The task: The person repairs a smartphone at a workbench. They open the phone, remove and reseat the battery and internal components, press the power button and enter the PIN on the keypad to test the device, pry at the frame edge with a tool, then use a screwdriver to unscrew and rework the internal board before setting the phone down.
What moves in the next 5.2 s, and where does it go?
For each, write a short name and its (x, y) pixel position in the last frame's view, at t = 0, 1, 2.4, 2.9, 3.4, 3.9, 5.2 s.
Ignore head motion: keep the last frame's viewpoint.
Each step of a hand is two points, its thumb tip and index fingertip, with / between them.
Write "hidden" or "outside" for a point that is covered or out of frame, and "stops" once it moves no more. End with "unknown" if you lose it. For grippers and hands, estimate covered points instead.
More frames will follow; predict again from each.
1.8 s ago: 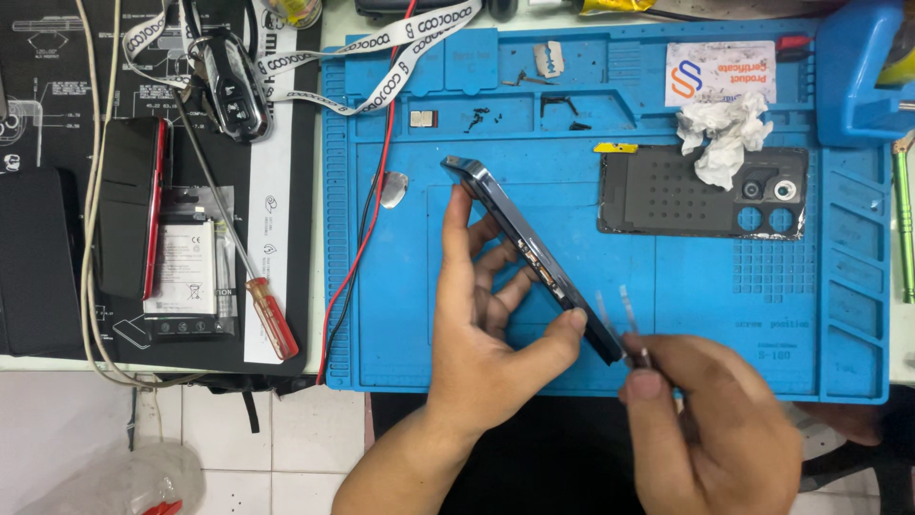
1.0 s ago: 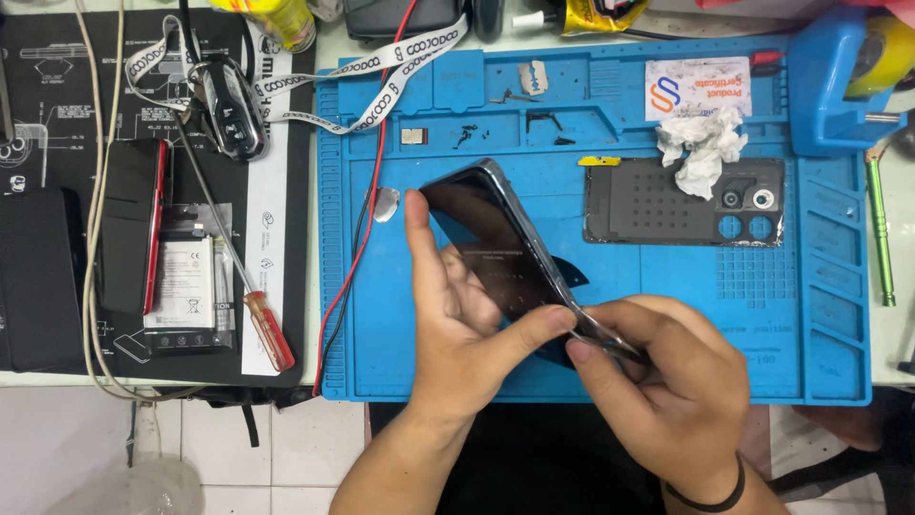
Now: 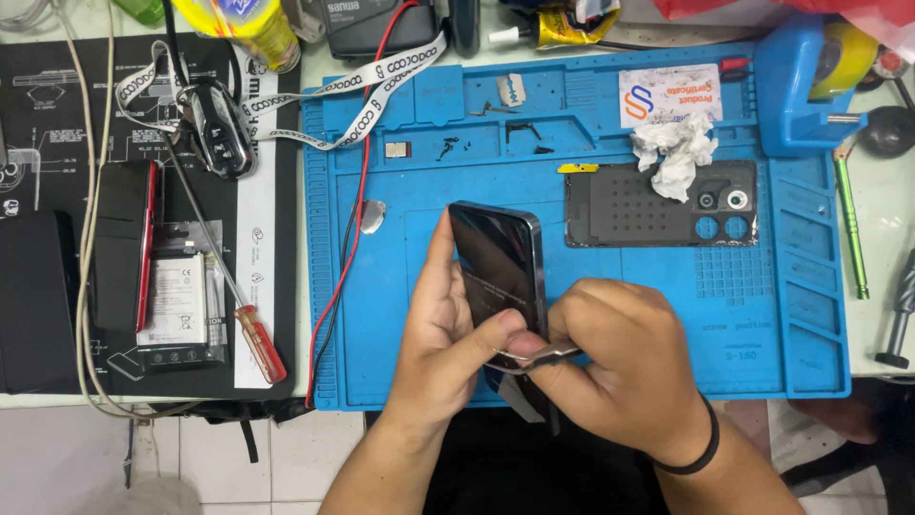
smartphone with back cover removed: (503, 293) (511, 300) (483, 291) (473, 283) (446, 254) (424, 261) (490, 265)
curved metal tweezers: (540, 358) (831, 245) stops
left hand: (511, 319)/(451, 209) (520, 345)/(462, 206) (497, 289)/(419, 188) (481, 275)/(410, 182) (433, 244)/(366, 174) (415, 260)/(385, 200) (523, 335)/(443, 194)
right hand: (510, 349)/(562, 342) (561, 325)/(628, 305) (502, 328)/(568, 350) (503, 358)/(568, 373) (500, 364)/(566, 374) (499, 353)/(524, 338) (546, 312)/(540, 273)

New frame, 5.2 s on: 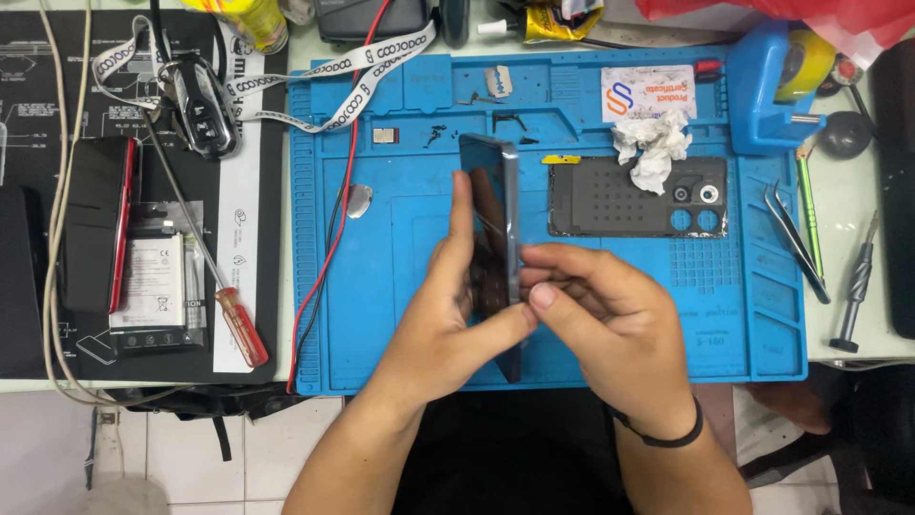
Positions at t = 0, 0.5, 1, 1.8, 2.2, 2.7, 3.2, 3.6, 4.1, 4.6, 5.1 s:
smartphone with back cover removed: (495, 250) (502, 244) (503, 247) (502, 250) (496, 251) (495, 234) (488, 233) (471, 255) (446, 260) (505, 274) (533, 310)
left hand: (526, 315)/(451, 183) (557, 317)/(452, 169) (554, 313)/(455, 178) (552, 311)/(455, 182) (539, 310)/(462, 178) (479, 272)/(433, 181) (463, 261)/(425, 180) (485, 314)/(444, 188) (411, 298)/(488, 230) (387, 262)/(441, 238) (479, 365)/(453, 245)
right hand: (545, 295)/(540, 259) (556, 286)/(556, 252) (558, 280)/(555, 251) (559, 278)/(554, 251) (553, 274)/(549, 243) (537, 284)/(546, 214) (515, 324)/(533, 219) (473, 374)/(485, 256) (508, 300)/(512, 257) (574, 298)/(552, 260) (595, 283)/(575, 272)

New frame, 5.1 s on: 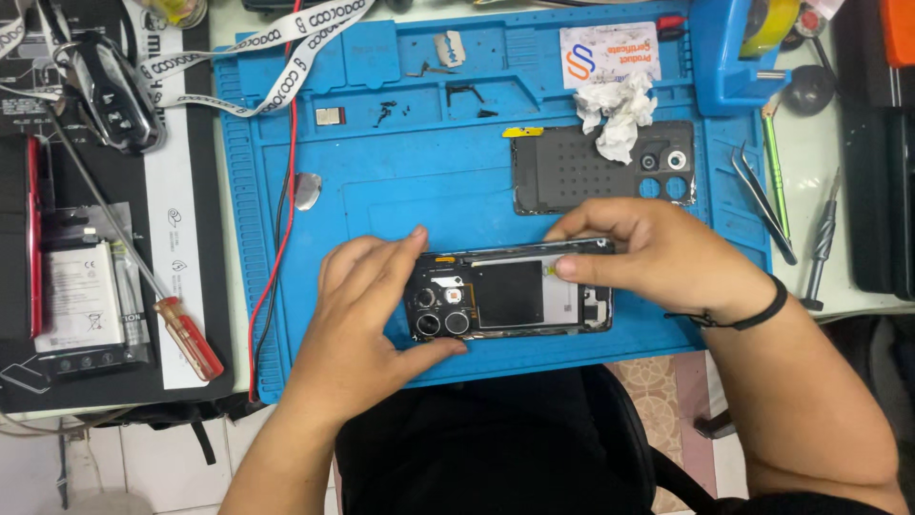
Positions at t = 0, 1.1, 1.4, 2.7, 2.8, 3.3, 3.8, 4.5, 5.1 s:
smartphone with back cover removed: (510, 292) (541, 285) (534, 286) (498, 303) stops
gray precision screwdriver: (825, 235) (825, 235) (825, 235) (567, 149) (504, 116) (461, 116) (414, 125) (545, 200) (527, 193)
bunch of tiny black screws: (387, 110) (387, 110) (387, 110) (387, 110) (387, 110) (387, 110) (368, 120) (481, 188) (457, 177)
left hand: (459, 355)/(421, 232) (579, 239)/(551, 250) (555, 248)/(539, 235) (456, 356)/(395, 242) (453, 357)/(390, 242) (446, 355)/(387, 241) (449, 360)/(385, 245) (457, 197)/(459, 183) (430, 179)/(441, 173)
right hand: (572, 261)/(551, 250) (581, 275)/(601, 224) (555, 343)/(569, 226) (589, 174)/(590, 143) (517, 128)/(517, 111) (460, 126)/(459, 97) (421, 138)/(418, 110) (555, 186)/(535, 181) (537, 188)/(525, 175)

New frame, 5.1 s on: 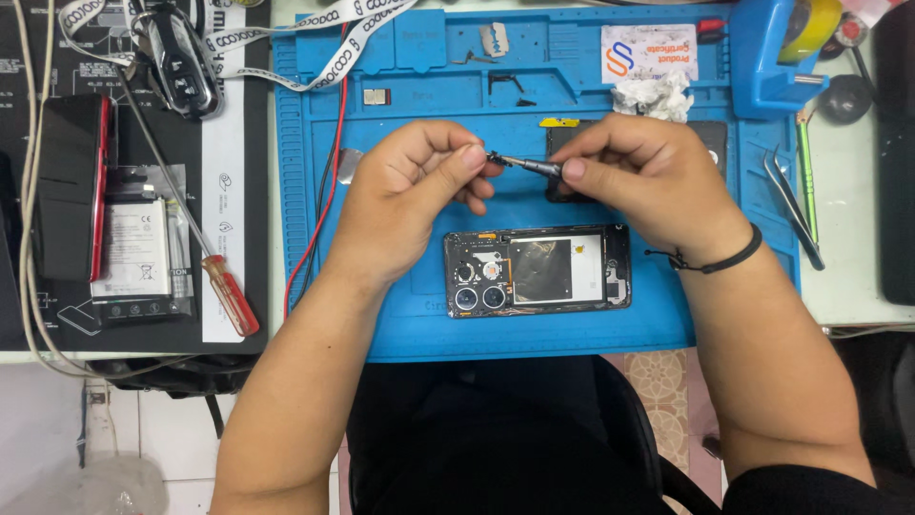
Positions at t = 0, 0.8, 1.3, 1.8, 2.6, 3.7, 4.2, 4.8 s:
gray precision screwdriver: (560, 172) (549, 225) (509, 227) (501, 235) hidden hidden (591, 172) (559, 154)
bunch of tiny black screws: (495, 157) (506, 238) (492, 240) (494, 242) hidden hidden (449, 203) (426, 177)
left hand: (473, 154)/(482, 150) (472, 240)/(464, 117) (479, 246)/(468, 116) (477, 250)/(477, 123) (450, 238)/(466, 145) (451, 245)/(456, 208) (437, 208)/(443, 186) (415, 193)/(417, 168)
right hand: (569, 171)/(558, 159) (605, 245)/(589, 217) (557, 245)/(552, 225) (551, 247)/(541, 225) (551, 243)/(518, 213) (504, 219)/(516, 193) (524, 191)/(552, 181) (538, 166)/(544, 167)

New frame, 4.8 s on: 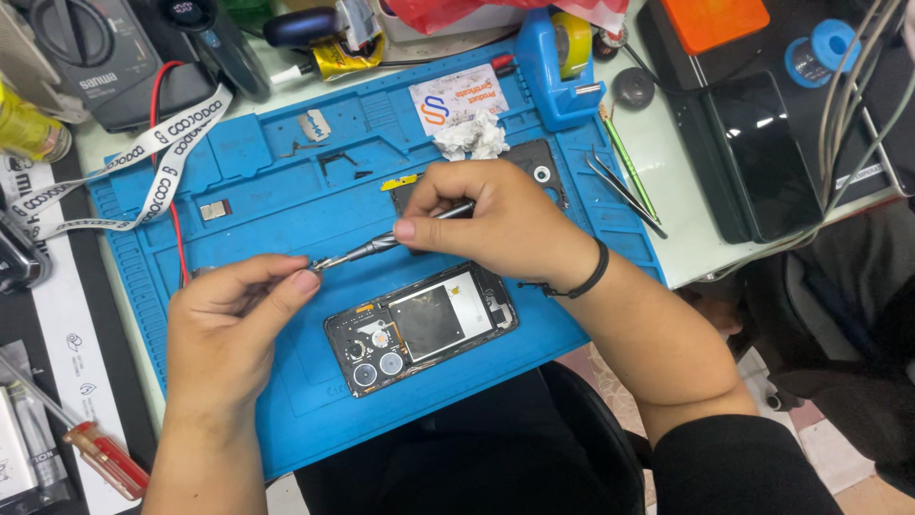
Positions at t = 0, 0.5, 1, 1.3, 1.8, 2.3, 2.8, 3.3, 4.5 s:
gray precision screwdriver: (392, 239) (398, 232) (401, 234) (403, 229) (405, 232) (401, 242) (383, 279) (326, 309) hidden
bunch of tiny black screws: (316, 266) (318, 253) (324, 254) (327, 249) (330, 258) (327, 267) (334, 312) hidden hidden
left hand: (308, 286)/(302, 262) (307, 276)/(298, 260) (318, 280)/(306, 260) (319, 278)/(308, 256) (321, 289)/(310, 268) (322, 294)/(311, 265) (322, 327)/(312, 230) (319, 326)/(307, 223) (330, 334)/(322, 257)
right hand: (403, 235)/(411, 233) (415, 222)/(416, 223) (420, 220)/(421, 225) (424, 219)/(423, 218) (424, 223)/(420, 222) (421, 224)/(420, 234) (418, 281)/(403, 261) (349, 312)/(358, 297) (318, 317)/(311, 298)

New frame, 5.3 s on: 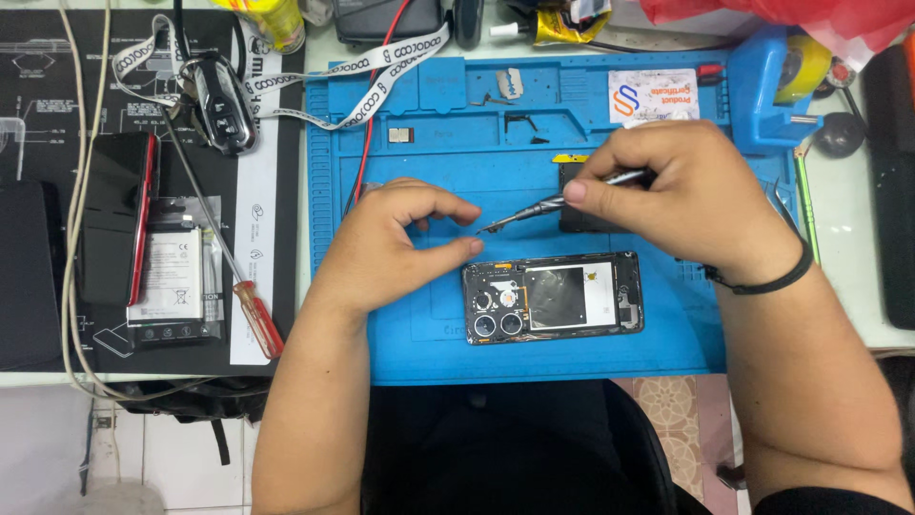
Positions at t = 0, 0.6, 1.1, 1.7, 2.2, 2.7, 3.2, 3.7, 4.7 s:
gray precision screwdriver: (568, 200) (558, 194) (543, 183) (535, 184) (535, 191) (548, 180) (557, 177) (550, 178) (562, 187)
bunch of tiny black screws: (490, 229) (482, 210) (470, 195) (461, 194) (465, 201) (477, 190) (487, 186) (482, 189) (489, 207)
left hand: (472, 252)/(474, 217) (465, 219)/(461, 202) (443, 210)/(436, 195) (442, 208)/(435, 191) (449, 216)/(444, 200) (461, 211)/(461, 191) (457, 198)/(443, 190) (447, 186)/(446, 193) (474, 226)/(473, 209)
right hand: (569, 196)/(576, 190) (577, 179)/(579, 193) (564, 177)/(560, 179) (553, 177)/(549, 182) (549, 183)/(550, 185) (564, 183)/(565, 174) (570, 177)/(572, 171) (565, 179)/(567, 174) (582, 183)/(581, 172)

